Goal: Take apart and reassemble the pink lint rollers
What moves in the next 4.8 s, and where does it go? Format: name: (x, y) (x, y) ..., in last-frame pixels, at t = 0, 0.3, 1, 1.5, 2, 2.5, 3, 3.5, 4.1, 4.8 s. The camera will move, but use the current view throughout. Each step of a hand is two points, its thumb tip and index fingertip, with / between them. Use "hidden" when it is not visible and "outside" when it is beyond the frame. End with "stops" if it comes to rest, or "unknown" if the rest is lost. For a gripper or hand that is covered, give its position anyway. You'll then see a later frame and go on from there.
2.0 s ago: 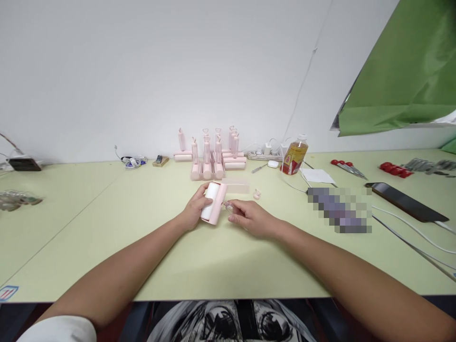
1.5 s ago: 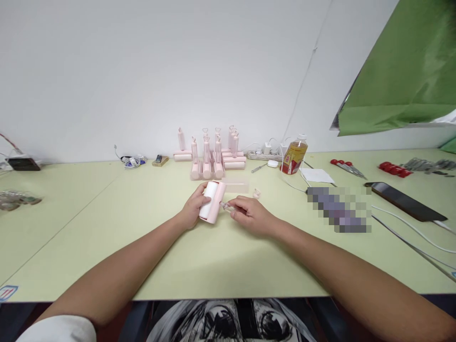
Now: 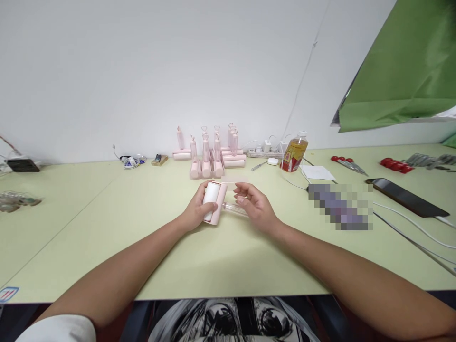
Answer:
pink lint roller head with white roll: (214, 203) (215, 204) (206, 194) (206, 192) (204, 192) (207, 195) (209, 197) (209, 196) (192, 196) (226, 189)
clear lint roller handle: (234, 209) (238, 210) (231, 194) (230, 191) (229, 192) (231, 196) (233, 197) (233, 197) (218, 196) (212, 197)
pink heart-loop handle cap: hidden hidden hidden (249, 191) (248, 193) (251, 200) (256, 199) (255, 199) (232, 197) hidden
left hand: (216, 204)/(215, 183) (218, 206)/(215, 183) (211, 196)/(206, 179) (209, 192)/(205, 178) (208, 192)/(205, 178) (212, 194)/(208, 180) (214, 195)/(209, 182) (215, 195)/(209, 180) (221, 199)/(223, 193) (217, 204)/(214, 199)
right hand: (237, 197)/(235, 187) (250, 190)/(242, 182) (252, 189)/(255, 185) (247, 184)/(252, 186) (246, 187)/(251, 184) (245, 191)/(236, 187) (256, 175)/(248, 190) (254, 177)/(250, 192) (237, 189)/(234, 197) (243, 187)/(247, 184)

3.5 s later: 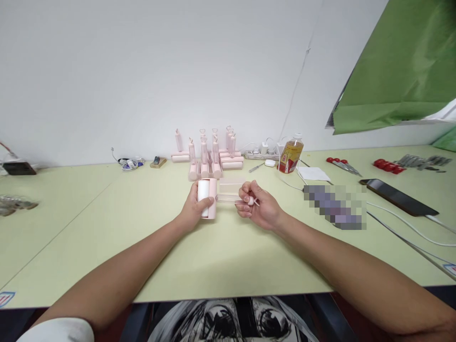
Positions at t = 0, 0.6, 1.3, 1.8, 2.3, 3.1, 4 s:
pink lint roller head with white roll: (207, 198) (191, 198) (224, 190) (227, 195) (227, 197) (228, 208) (179, 162)
clear lint roller handle: (231, 199) (217, 197) (210, 199) (213, 202) (213, 204) (210, 192) (174, 145)
pink heart-loop handle cap: (253, 200) (231, 198) hidden hidden hidden (201, 180) (171, 135)
translucent roller cover: (229, 188) (229, 188) (237, 185) (238, 184) (233, 191) (230, 204) (179, 163)
left hand: (214, 197)/(207, 182) (220, 200)/(221, 195) (215, 206)/(213, 200) (217, 208)/(215, 202) (216, 210)/(215, 202) (216, 201)/(213, 196) (178, 157)/(176, 154)
right hand: (251, 179)/(248, 193) (235, 191)/(233, 198) (242, 189)/(245, 185) (243, 185)/(242, 185) (239, 191)/(235, 188) (237, 189)/(224, 208) (229, 204)/(223, 212)

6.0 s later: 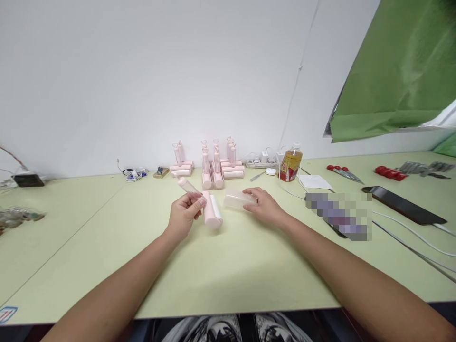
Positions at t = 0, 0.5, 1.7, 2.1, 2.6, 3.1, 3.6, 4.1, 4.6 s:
pink lint roller frame: (209, 211) (221, 207) (236, 247) (230, 236) (228, 232) stops
clear lint roller handle: (192, 190) (193, 197) (228, 278) (225, 263) (225, 257) (230, 254) stops
pink heart-loop handle cap: (181, 181) (174, 187) (221, 319) (220, 298) (221, 290) (234, 285) stops
white adhesive roll: (216, 208) (222, 214) (241, 235) (233, 224) (235, 211) (240, 211) (238, 222) stops
round pink roll end cap: hidden hidden hidden hidden (224, 203) (227, 206) (223, 222) stops
left hand: (206, 199)/(202, 198) (210, 200)/(205, 207) (227, 231)/(220, 223) (223, 223)/(214, 216) (220, 216)/(214, 213) (215, 211)/(216, 207) (223, 227)/(226, 218) (222, 229)/(225, 220) (218, 228)/(223, 219)
right hand: (245, 205)/(243, 194) (239, 213)/(233, 195) (228, 230)/(227, 233) (225, 216)/(225, 224) (232, 204)/(228, 204) (237, 209)/(231, 203) (235, 223)/(226, 218) (235, 225)/(228, 219) (233, 228)/(226, 218)

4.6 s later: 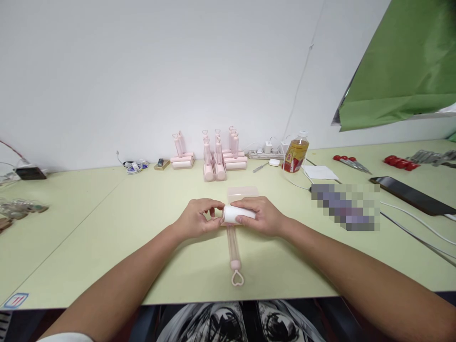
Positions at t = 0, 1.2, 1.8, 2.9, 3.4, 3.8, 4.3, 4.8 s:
pink lint roller frame: (232, 224) (232, 224) (232, 224) (232, 224) (232, 224) (232, 224) (232, 224) (226, 200)
clear lint roller handle: (233, 244) (233, 244) (233, 244) (233, 244) (233, 244) (233, 244) (233, 244) (240, 220)
pink heart-loop handle cap: (237, 274) (237, 274) (237, 274) (237, 274) (237, 274) (237, 274) (237, 274) (259, 236)
white adhesive roll: (239, 215) (244, 191) (239, 195) (236, 192) (266, 181) (271, 183) (261, 185) (262, 183)
round pink roll end cap: (223, 214) (221, 204) (217, 203) (213, 196) (206, 199) (209, 201) stops
round pink roll end cap: hidden (232, 201) (221, 201) (216, 197) (202, 198) (195, 199) hidden hidden
left hand: (220, 219)/(226, 210) (226, 211)/(221, 199) (225, 208)/(220, 197) (218, 198)/(212, 192) (206, 202)/(208, 195) (195, 203)/(198, 197) (205, 198)/(209, 195) (220, 212)/(214, 215)
right hand: (236, 219)/(228, 209) (244, 188)/(251, 186) (239, 194)/(241, 192) (242, 190)/(245, 195) (263, 178)/(270, 164) (268, 182)/(270, 166) (258, 189)/(259, 171) (253, 185)/(254, 187)

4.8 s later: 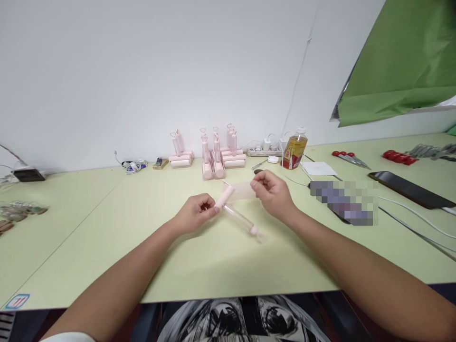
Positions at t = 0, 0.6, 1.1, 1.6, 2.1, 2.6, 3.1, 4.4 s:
pink lint roller frame: (224, 198) (214, 212) (214, 218) (215, 216) (217, 217) (218, 206) (233, 216) (215, 215)
clear lint roller handle: (239, 218) (230, 208) (230, 214) (232, 212) (233, 212) (233, 205) (250, 216) (242, 217)
left hand: (219, 210)/(213, 213) (218, 212)/(218, 207) (219, 216)/(217, 216) (221, 213)/(217, 210) (222, 214)/(223, 209) (225, 205)/(222, 206) (227, 223)/(231, 218) (224, 211)/(221, 212)
right hand: (251, 183)/(253, 185) (236, 220)/(229, 211) (236, 223)/(229, 216) (238, 224)/(234, 219) (240, 224)/(236, 219) (236, 220)/(233, 209) (244, 225)/(247, 229) (245, 220)/(244, 223)

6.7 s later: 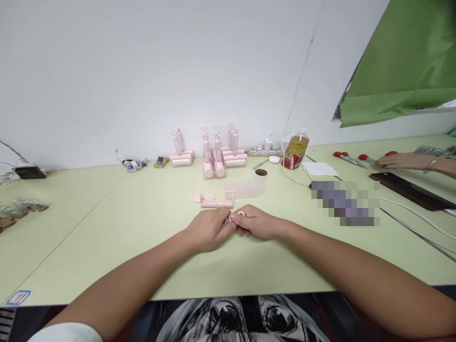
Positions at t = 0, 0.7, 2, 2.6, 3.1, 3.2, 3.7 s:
clear lint roller handle: (227, 219) (227, 221) (237, 196) (261, 192) stops
pink heart-loop handle cap: (237, 217) (239, 218) hidden (250, 206) stops
left hand: (235, 224)/(230, 224) (236, 227)/(229, 226) (224, 213)/(213, 216) (231, 222)/(228, 227) (231, 225)/(225, 231) (228, 220)/(223, 226) (189, 180)/(189, 187)
right hand: (229, 218)/(241, 232) (234, 219)/(237, 234) (243, 208)/(240, 198) (257, 194)/(265, 197) (263, 203)/(267, 202) (270, 205)/(274, 204) (267, 185)/(271, 188)

